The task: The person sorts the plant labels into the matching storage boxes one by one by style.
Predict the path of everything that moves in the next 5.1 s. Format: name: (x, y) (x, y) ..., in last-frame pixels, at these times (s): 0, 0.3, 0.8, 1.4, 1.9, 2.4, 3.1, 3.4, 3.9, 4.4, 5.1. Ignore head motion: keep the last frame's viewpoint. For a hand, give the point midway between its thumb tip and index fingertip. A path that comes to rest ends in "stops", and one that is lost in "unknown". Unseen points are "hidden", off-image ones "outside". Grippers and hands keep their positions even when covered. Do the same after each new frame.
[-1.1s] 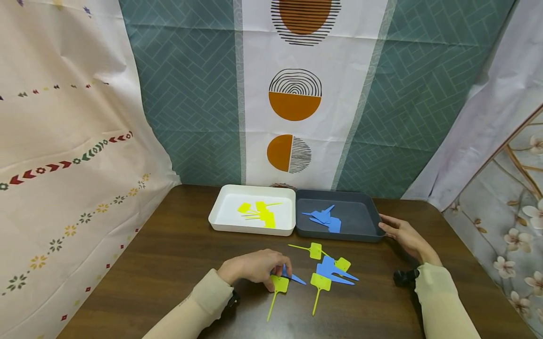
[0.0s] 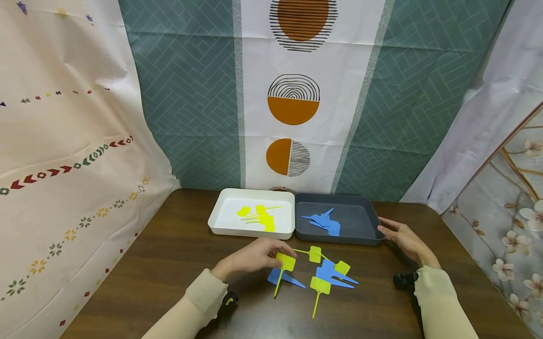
yellow plant label: (284, 266) (283, 262) (277, 246) (270, 227) (268, 210) (265, 200) (263, 200) (262, 207) (260, 210) (260, 210) hidden
left hand: (287, 262) (286, 258) (278, 241) (271, 222) (268, 206) (264, 197) (262, 196) (260, 199) (261, 199) (265, 199) (267, 203)

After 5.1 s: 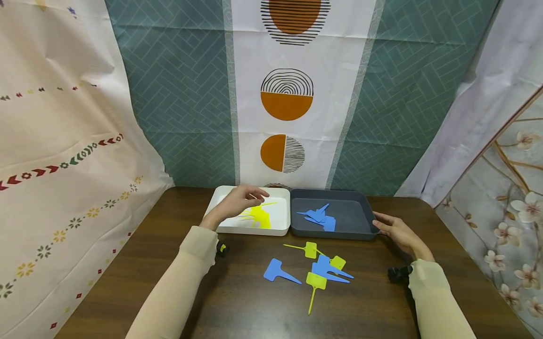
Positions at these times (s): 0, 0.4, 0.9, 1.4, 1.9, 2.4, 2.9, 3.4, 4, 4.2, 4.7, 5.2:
blue T-shaped plant label: (279, 272) (279, 272) (279, 272) (279, 272) (279, 272) (280, 271) (279, 267) (280, 260) (282, 254) (284, 248) (290, 234) (302, 224)
left hand: (262, 200) (265, 209) (271, 228) (276, 253) (278, 272) (278, 274) (276, 271) (276, 261) (279, 254) (281, 249) (288, 234) (302, 224)

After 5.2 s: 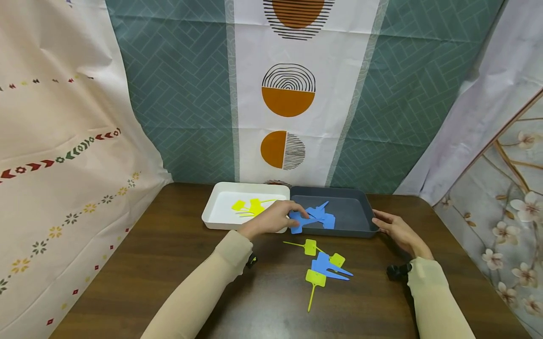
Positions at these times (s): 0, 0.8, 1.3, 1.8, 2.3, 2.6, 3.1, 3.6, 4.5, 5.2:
blue T-shaped plant label: (302, 221) (311, 204) (320, 205) (318, 212) stops
left hand: (302, 222) (310, 202) (315, 201) (313, 203) (314, 204) (311, 208) (310, 225) (313, 245) (313, 252) (309, 250)

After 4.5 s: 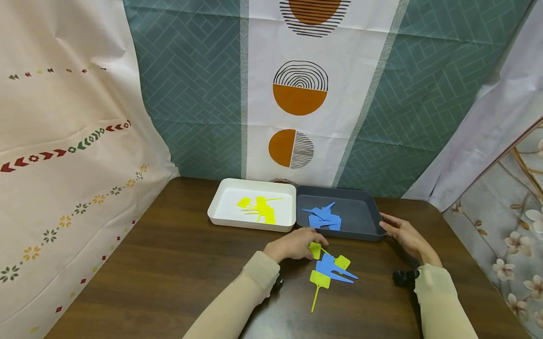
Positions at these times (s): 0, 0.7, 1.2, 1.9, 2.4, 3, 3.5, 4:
yellow plant label: (315, 250) (312, 249) (308, 242) (299, 231) (296, 224) (292, 213) (278, 200) (271, 196)
left hand: (318, 253) (314, 251) (311, 241) (302, 230) (299, 220) (294, 209) (280, 197) (272, 192)

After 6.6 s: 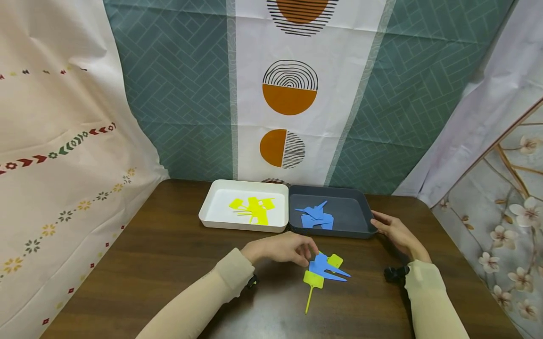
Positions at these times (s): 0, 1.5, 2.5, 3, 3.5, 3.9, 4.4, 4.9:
yellow plant label: (313, 282) (314, 283) (311, 263) (305, 239) (292, 215) (280, 206) (260, 194) (255, 205)
left hand: (309, 261) (312, 285) (312, 260) (306, 236) (292, 212) (279, 201) (256, 190) (249, 196)

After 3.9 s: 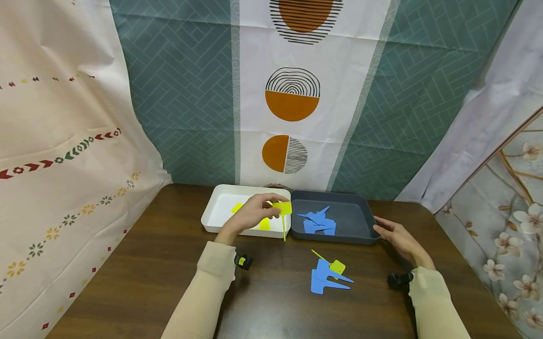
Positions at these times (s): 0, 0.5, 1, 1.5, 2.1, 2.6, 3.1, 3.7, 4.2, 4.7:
yellow plant label: (283, 211) (262, 199) (257, 211) hidden hidden hidden hidden hidden hidden hidden
left hand: (281, 206) (259, 195) (252, 202) (260, 199) (271, 199) (277, 201) (289, 208) (312, 231) (324, 254) (327, 268)

